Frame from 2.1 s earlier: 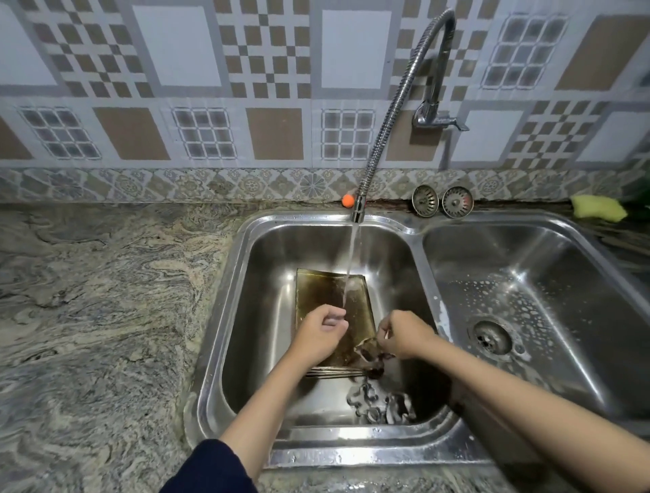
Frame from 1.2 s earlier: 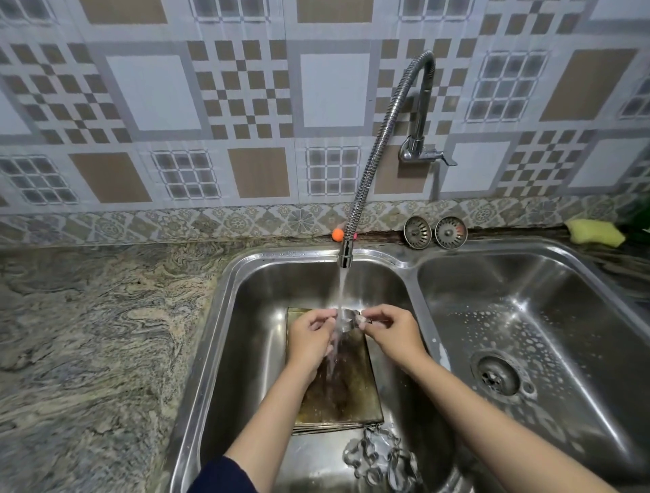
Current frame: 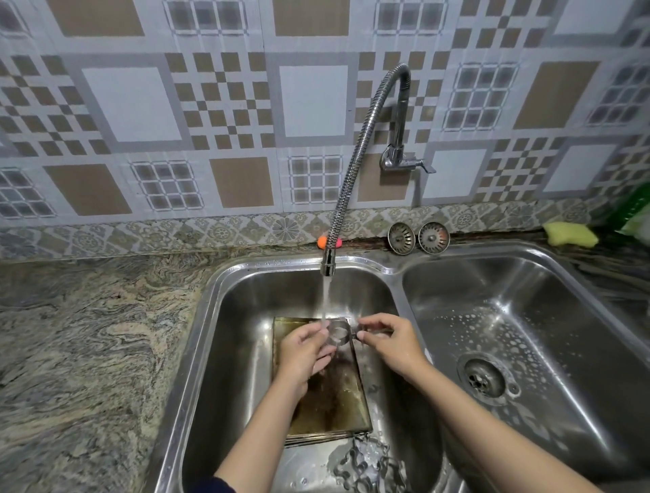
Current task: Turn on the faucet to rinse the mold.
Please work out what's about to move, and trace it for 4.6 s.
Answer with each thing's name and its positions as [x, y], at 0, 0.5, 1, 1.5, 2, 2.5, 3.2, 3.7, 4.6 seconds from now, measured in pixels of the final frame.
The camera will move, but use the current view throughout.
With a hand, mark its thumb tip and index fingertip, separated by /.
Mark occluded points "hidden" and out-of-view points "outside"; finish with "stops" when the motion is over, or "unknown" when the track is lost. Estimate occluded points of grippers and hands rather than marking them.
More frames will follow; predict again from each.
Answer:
metal cookie cutter mold: [339, 331] [325, 331] [297, 326] [447, 331] [475, 436] [479, 427] stops
angular metal cookie cutter mold: hidden hidden hidden hidden [392, 475] [379, 404] [326, 323] [333, 323] [323, 329]
left hand: [326, 331]/[328, 324] [307, 333]/[311, 324] [277, 331]/[282, 320] [381, 438]/[386, 422] [392, 466]/[405, 464] [370, 382]/[378, 380] [312, 320]/[319, 313] [317, 317]/[323, 310] [308, 322]/[313, 315]
right hand: [357, 335]/[357, 324] [340, 334]/[340, 324] [316, 320]/[315, 310] [471, 332]/[468, 318] [485, 425]/[477, 419] [446, 353]/[440, 349] [336, 318]/[332, 305] [345, 317]/[337, 308] [335, 323]/[329, 316]

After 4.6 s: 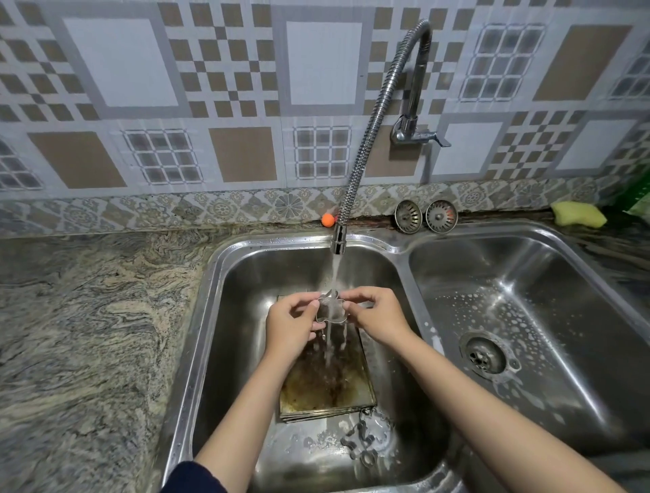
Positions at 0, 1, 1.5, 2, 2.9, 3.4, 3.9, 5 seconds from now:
angular metal cookie cutter mold: [331, 308] [455, 317] [479, 400] hidden hidden hidden hidden hidden
lobed metal cookie cutter mold: [356, 437] [370, 442] [377, 444] [365, 333] [338, 292] [335, 300] [352, 297] [330, 294]
left hand: [316, 301]/[321, 294] [377, 419]/[383, 404] [372, 428]/[378, 429] [367, 331]/[365, 322] [322, 298]/[327, 287] [318, 301]/[322, 287] [334, 294]/[340, 284] [310, 297]/[312, 283]
right hand: [343, 302]/[337, 295] [470, 317]/[463, 308] [486, 396]/[491, 402] [387, 330]/[381, 315] [349, 292]/[348, 281] [350, 298]/[347, 289] [367, 295]/[365, 286] [345, 291]/[344, 283]

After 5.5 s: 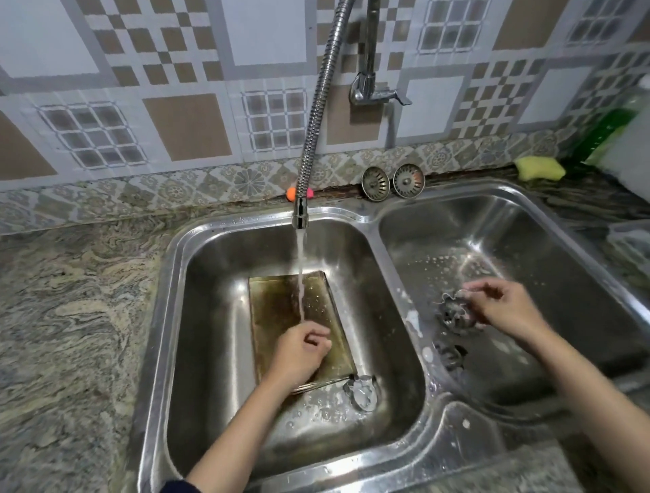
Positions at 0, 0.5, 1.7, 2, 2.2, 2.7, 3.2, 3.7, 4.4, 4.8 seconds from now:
lobed metal cookie cutter mold: [456, 311] [453, 354] hidden hidden hidden hidden hidden hidden hidden hidden
oval metal cookie cutter mold: [363, 393] [368, 396] [310, 270] [317, 272] [318, 272] [297, 281] [309, 276] [336, 269] [455, 356] hidden
flower-shaped metal cookie cutter mold: hidden hidden [359, 401] [359, 401] [359, 401] [359, 401] [359, 401] [359, 401] [379, 398] [344, 309]
left hand: [328, 339]/[330, 332] [355, 414]/[365, 416] [298, 281]/[291, 278] [306, 282]/[304, 277] [303, 283]/[302, 278] [279, 292]/[278, 285] [288, 285]/[290, 277] [318, 322]/[317, 312] [378, 404]/[381, 381] [342, 311]/[342, 294]
right hand: [467, 297]/[462, 293] [461, 353]/[460, 359] [325, 274]/[322, 255] [330, 272]/[330, 256] [330, 276]/[331, 261] [309, 280]/[308, 268] [322, 276]/[326, 270] [355, 268]/[355, 261] [459, 346]/[463, 351] [405, 279]/[399, 279]

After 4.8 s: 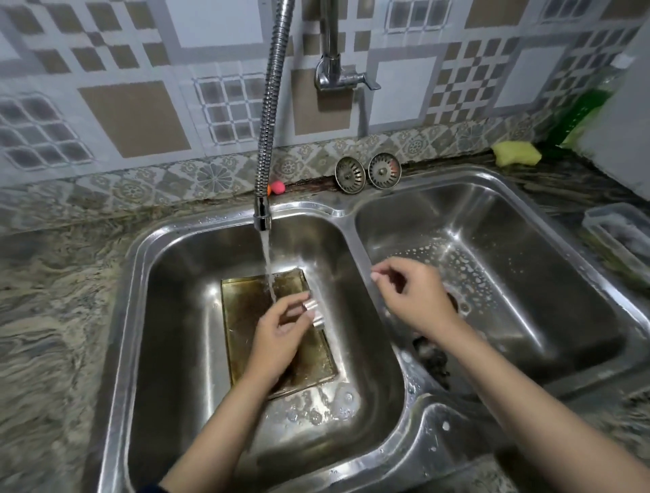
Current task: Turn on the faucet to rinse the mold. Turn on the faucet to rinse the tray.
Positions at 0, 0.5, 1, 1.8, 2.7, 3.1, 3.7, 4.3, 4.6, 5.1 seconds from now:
flower-shaped metal cookie cutter mold: [313, 312] [272, 287] [270, 295] [271, 295] [329, 267] [424, 326] hidden hidden hidden hidden
stained golden baking tray: [276, 331] [276, 331] [276, 331] [276, 331] [276, 331] [275, 326] [286, 315] [290, 286] [282, 280] [282, 281]
left hand: [313, 313]/[312, 295] [262, 280]/[268, 279] [262, 295]/[267, 278] [262, 300]/[270, 283] [250, 342]/[239, 334] [234, 336]/[237, 313] [228, 331]/[235, 304] [245, 303]/[242, 276] [245, 296]/[241, 268] [246, 297]/[240, 269]
right hand: [377, 276]/[371, 277] [287, 290]/[281, 277] [285, 287]/[279, 276] [292, 301]/[283, 282] [345, 266]/[340, 252] [436, 321]/[429, 318] [383, 280]/[376, 271] [250, 308]/[239, 271] [262, 294]/[255, 257] [289, 270]/[292, 238]

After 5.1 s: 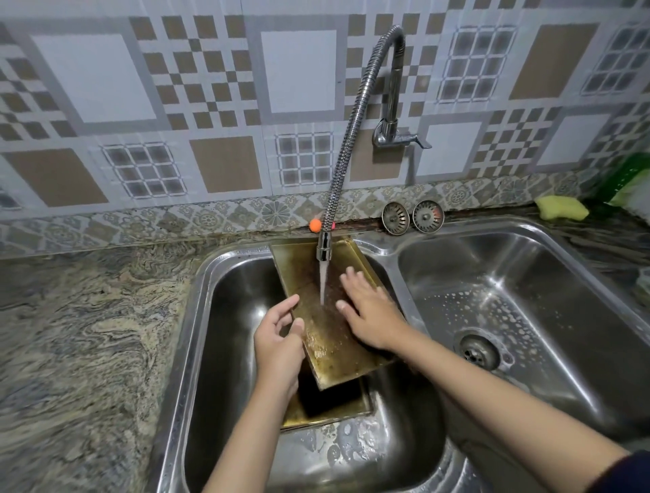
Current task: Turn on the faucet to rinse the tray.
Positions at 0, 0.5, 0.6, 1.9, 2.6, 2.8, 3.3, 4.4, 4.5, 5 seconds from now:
stained golden baking tray: [335, 308] [336, 302] [336, 303] [332, 334] [339, 321] [337, 305] [320, 321] [359, 343] [350, 344] [326, 330]
left hand: [301, 319]/[300, 293] [304, 316]/[302, 290] [301, 315]/[301, 291] [331, 308]/[344, 297] [316, 346]/[308, 317] [303, 336]/[290, 312] [287, 330]/[285, 304] [303, 339]/[307, 316] [295, 342]/[299, 320] [280, 334]/[280, 317]
right hand: [339, 300]/[343, 271] [328, 304]/[324, 275] [321, 319]/[311, 289] [345, 333]/[334, 311] [347, 303]/[354, 264] [319, 366]/[307, 322] [344, 344]/[349, 299] [313, 336]/[305, 301] [333, 311]/[331, 279] [331, 359]/[322, 312]

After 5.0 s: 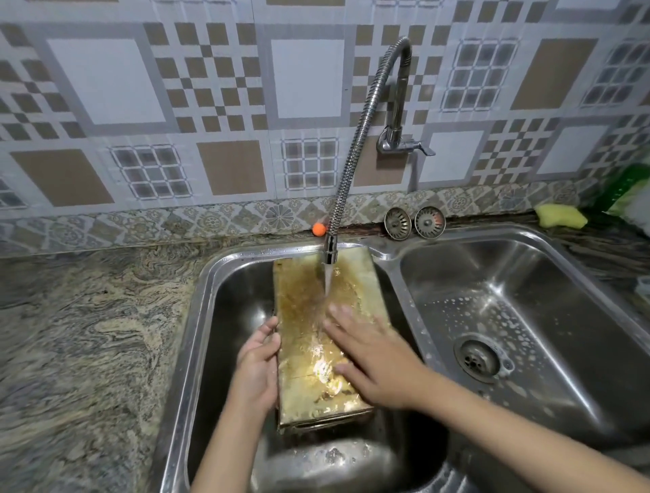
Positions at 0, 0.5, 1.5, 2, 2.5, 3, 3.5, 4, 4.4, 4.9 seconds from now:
stained golden baking tray: [330, 333] [320, 337] [492, 313] [471, 335] [464, 337] stops
stained golden baking tray: hidden hidden [330, 359] [347, 341] [356, 321] [351, 329] [333, 320] [321, 332] [325, 354] [294, 346]
left hand: [284, 337]/[284, 319] [272, 342]/[272, 327] [299, 374]/[292, 372] [291, 356]/[299, 337] [311, 348]/[313, 326] [314, 347]/[318, 324] [301, 345]/[302, 321] [295, 353]/[295, 330] [299, 366]/[299, 343] [266, 370]/[263, 345]
right hand: [335, 362]/[326, 315] [346, 369]/[336, 327] [486, 331]/[471, 297] [441, 329]/[441, 305] [348, 345]/[361, 296] [320, 302]/[330, 268] [305, 337]/[292, 302] [319, 299]/[326, 269] [328, 298]/[337, 276] [368, 327]/[357, 313]

